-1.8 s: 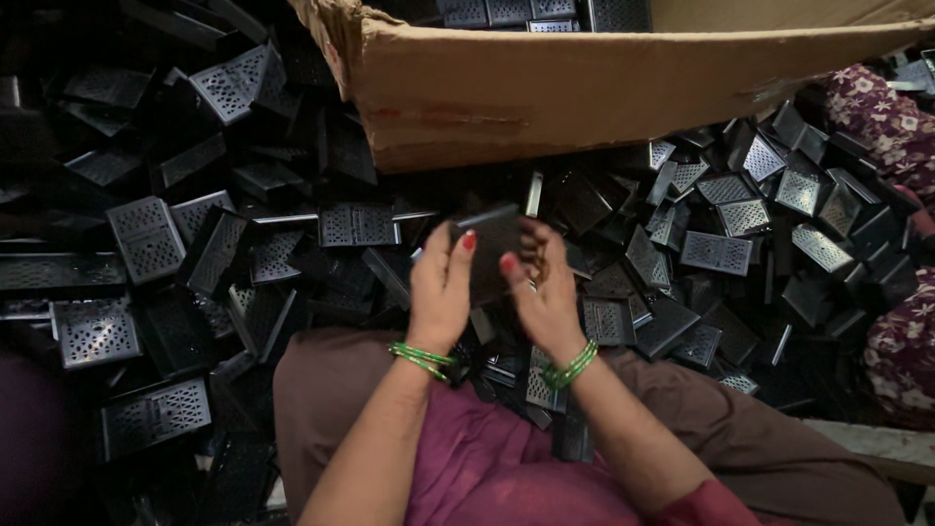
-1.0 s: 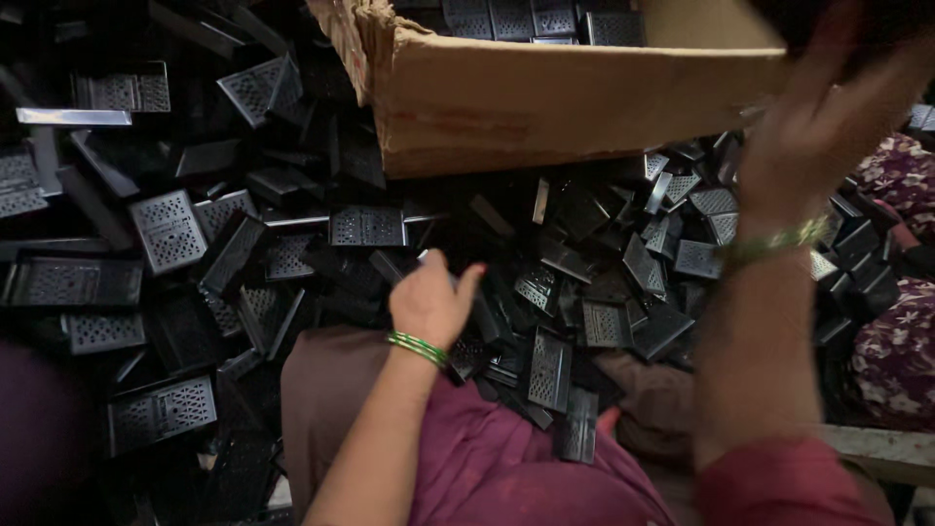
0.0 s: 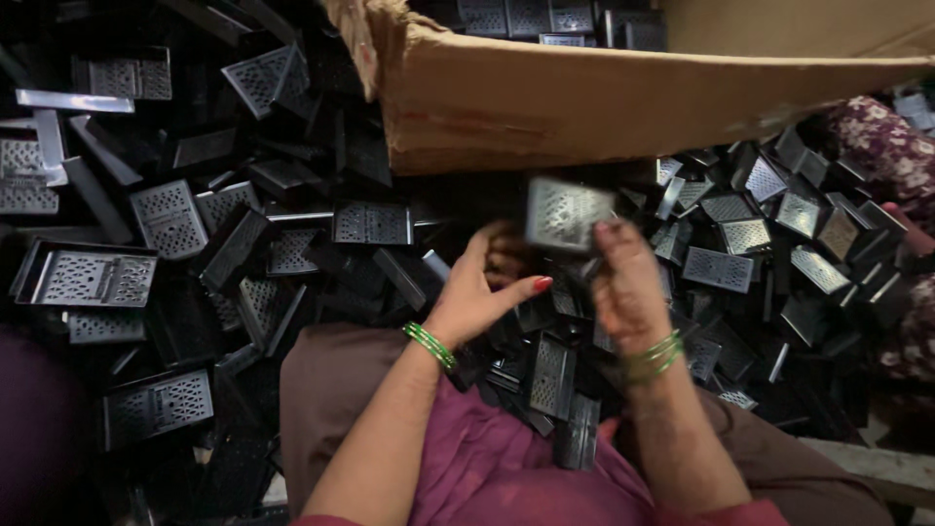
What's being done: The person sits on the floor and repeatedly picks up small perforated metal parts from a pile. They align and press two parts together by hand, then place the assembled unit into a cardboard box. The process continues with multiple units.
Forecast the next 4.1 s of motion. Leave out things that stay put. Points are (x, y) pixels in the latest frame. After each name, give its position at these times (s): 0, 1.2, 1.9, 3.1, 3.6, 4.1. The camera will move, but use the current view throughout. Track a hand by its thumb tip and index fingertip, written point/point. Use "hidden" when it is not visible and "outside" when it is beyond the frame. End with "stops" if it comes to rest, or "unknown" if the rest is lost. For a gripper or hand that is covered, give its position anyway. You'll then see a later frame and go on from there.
perforated metal grater part: (568, 215) (475, 272) (476, 259) (495, 265) (497, 249) (474, 268)
black metal grater part: (505, 263) (460, 272) (464, 261) (480, 265) (486, 248) (459, 272)
left hand: (537, 281)/(506, 224) (415, 229)/(464, 212) (433, 234)/(464, 206) (459, 227)/(462, 227) (474, 243)/(469, 231) (405, 230)/(462, 211)
right hand: (599, 230)/(594, 223) (465, 309)/(488, 251) (482, 298)/(496, 238) (498, 281)/(499, 258) (492, 279)/(515, 235) (468, 304)/(487, 253)

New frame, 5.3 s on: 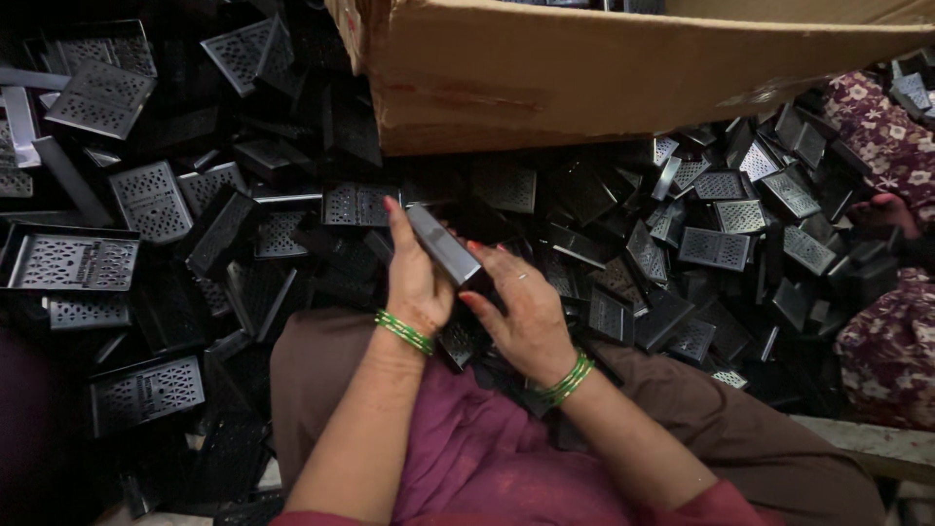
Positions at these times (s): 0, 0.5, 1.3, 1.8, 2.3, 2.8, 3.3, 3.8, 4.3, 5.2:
perforated metal grater part: (444, 245) (465, 272) hidden hidden hidden hidden hidden hidden hidden hidden
black metal grater part: (438, 251) (459, 279) hidden hidden hidden hidden hidden hidden hidden hidden
black metal grater part: hidden hidden hidden (485, 255) (489, 243) (482, 261) (498, 277) (525, 290) (464, 259) (472, 266)
black metal grater part: hidden hidden hidden (556, 246) (532, 236) (528, 244) (528, 233) (580, 216) (486, 263) (491, 268)
left hand: (379, 202)/(434, 219) (404, 194)/(432, 233) (509, 342)/(491, 248) (486, 262)/(477, 209) (467, 216)/(498, 216) (460, 218)/(494, 214) (473, 250)/(492, 245) (498, 253)/(515, 243) (400, 232)/(467, 225) (409, 232)/(472, 233)
right hand: (463, 297)/(477, 249) (489, 289)/(486, 253) (745, 2)/outside (552, 264)/(569, 225) (515, 271)/(555, 199) (576, 242)/(540, 186) (535, 246)/(541, 206) (648, 206)/(586, 188) (448, 298)/(487, 227) (464, 292)/(488, 233)

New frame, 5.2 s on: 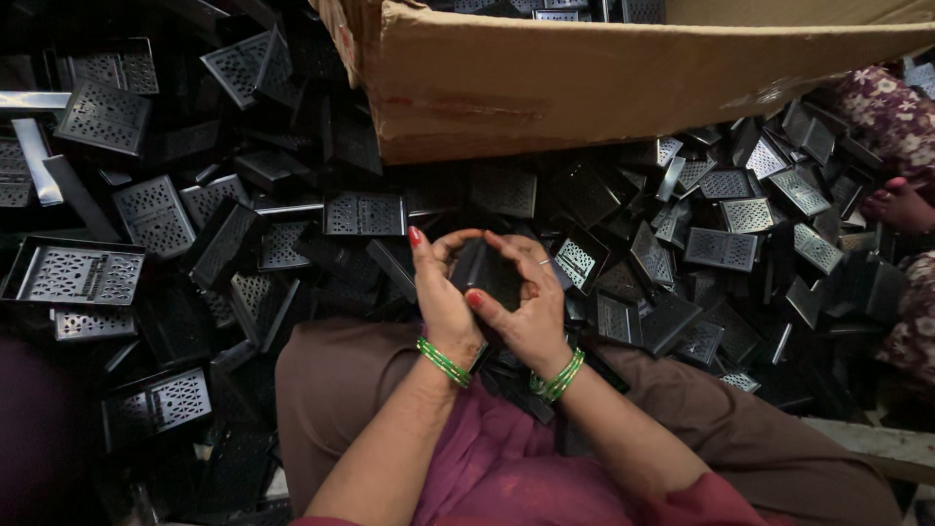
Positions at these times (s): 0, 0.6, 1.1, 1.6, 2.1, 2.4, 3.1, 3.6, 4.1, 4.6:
black metal grater part: (475, 272) (491, 257) (518, 252) (789, 98) hidden hidden hidden hidden hidden hidden
black metal grater part: (494, 273) (502, 253) (524, 252) (797, 103) hidden hidden hidden hidden hidden hidden
perforated metal grater part: (434, 259) (434, 259) (434, 259) (445, 248) (456, 238) (450, 253) (485, 247) (490, 266) (439, 240) (435, 318)
black metal grater part: hidden hidden hidden hidden hidden hidden (504, 254) (504, 272) (483, 331) hidden
left hand: (410, 239)/(474, 238) (498, 251)/(491, 236) (519, 250)/(498, 242) (478, 223)/(445, 217) (479, 259)/(434, 206) (420, 198)/(418, 215) (469, 214)/(476, 199) (458, 245)/(491, 224) (380, 209)/(427, 192) (371, 269)/(433, 260)
right hand: (466, 299)/(490, 239) (504, 254)/(512, 226) (555, 216)/(545, 221) (781, 143)/(862, 127) (587, 208)/(615, 189) (537, 243)/(552, 221) (510, 280)/(515, 224) (493, 300)/(512, 248) (487, 356)/(505, 308) (503, 332)/(518, 321)

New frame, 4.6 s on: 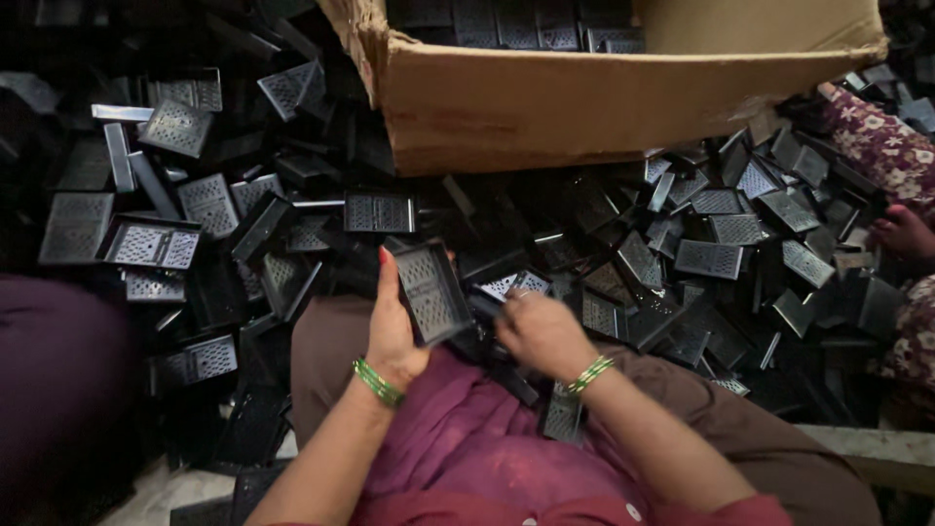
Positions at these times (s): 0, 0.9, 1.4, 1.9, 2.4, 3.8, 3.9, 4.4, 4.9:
perforated metal grater part: (432, 292) (481, 323) (479, 325) (481, 328) (505, 326) hidden hidden hidden hidden
black metal grater part: (489, 321) (490, 328) (492, 330) (492, 334) (508, 330) hidden hidden hidden hidden
perforated metal grater part: hidden hidden hidden hidden hidden hidden hidden (395, 263) (470, 315)
black metal grater part: hidden hidden hidden hidden hidden hidden hidden (480, 232) (498, 336)
left hand: (382, 254)/(436, 250) (474, 327)/(471, 297) (461, 332)/(469, 289) (456, 330)/(467, 288) (487, 324)/(489, 311) (443, 222)/(432, 196) (438, 211)/(434, 194) (376, 243)/(386, 230) (429, 261)/(484, 283)
right hand: (499, 323)/(514, 315) (492, 366)/(505, 351) (497, 378)/(506, 314) (494, 381)/(498, 324) (524, 328)/(530, 298) outside (688, 109)/(714, 102) (478, 233)/(486, 213) (519, 299)/(519, 291)

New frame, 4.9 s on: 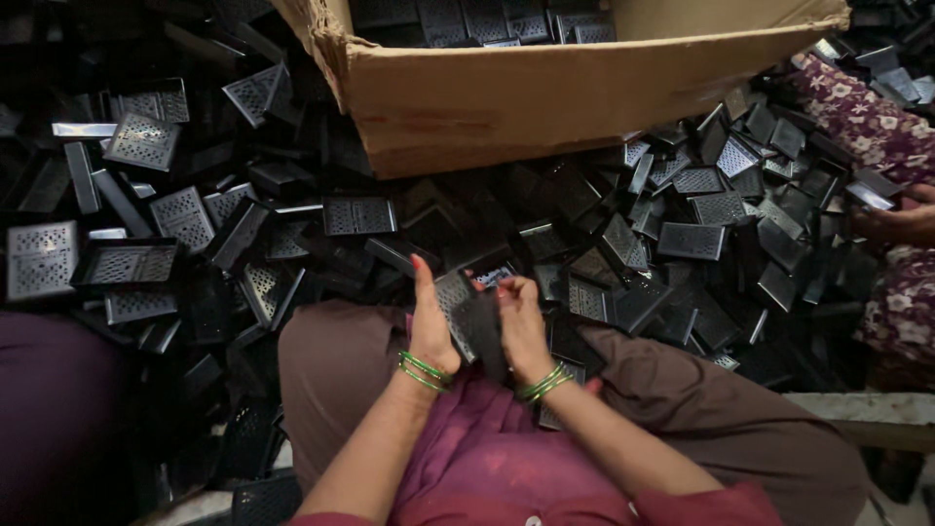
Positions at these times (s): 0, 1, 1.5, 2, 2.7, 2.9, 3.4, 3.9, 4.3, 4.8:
perforated metal grater part: (456, 310) (458, 291) (453, 293) (446, 293) (466, 296) (467, 290) (469, 288) (449, 298) (455, 290) (727, 19)
black metal grater part: (485, 329) (472, 293) (468, 296) (457, 295) (478, 298) (477, 292) (479, 294) (455, 302) (459, 293) (732, 21)
left hand: (411, 260)/(467, 277) (425, 273)/(458, 262) (408, 284)/(452, 269) (400, 278)/(448, 267) (436, 274)/(456, 252) (448, 282)/(457, 264) (446, 296)/(466, 264) (448, 271)/(426, 269) (428, 258)/(429, 271) (470, 255)/(442, 228)
right hand: (504, 291)/(504, 282) (454, 324)/(478, 258) (451, 332)/(469, 269) (454, 324)/(458, 269) (506, 296)/(472, 257) (482, 308)/(485, 257) (474, 332)/(484, 272) (468, 327)/(471, 289) (461, 313)/(461, 286) (682, 19)/outside

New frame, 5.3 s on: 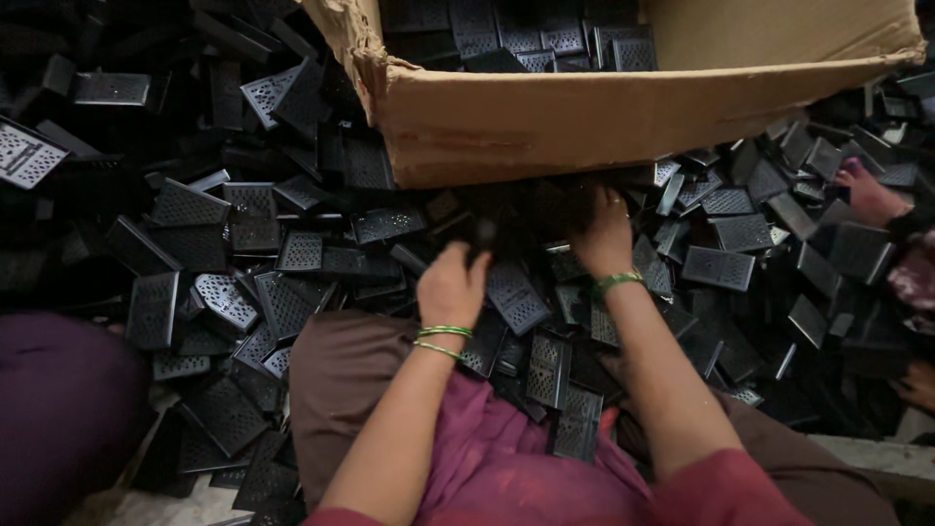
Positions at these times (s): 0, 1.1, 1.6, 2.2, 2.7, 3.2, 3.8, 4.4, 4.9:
black metal grater part: (470, 241) (448, 253) (454, 253) (446, 242) (452, 238) (451, 245) (495, 275) (496, 271) (482, 268)
black metal grater part: hidden hidden (540, 214) (463, 237) (464, 239) (460, 245) (500, 276) (501, 274) (492, 271)
left hand: (484, 256)/(466, 253) (426, 228)/(436, 202) (430, 224)/(449, 210) (416, 224)/(440, 202) (426, 229)/(445, 207) (431, 233)/(448, 216) (478, 251)/(478, 244) (480, 253)/(464, 229) (470, 248)/(462, 232)
right hand: (566, 219)/(588, 174) (510, 247)/(517, 205) (542, 220)/(553, 211) (457, 272)/(464, 243) (451, 258)/(468, 219) (448, 265)/(462, 219) (513, 234)/(511, 244) (505, 237)/(507, 241) (478, 261)/(494, 231)

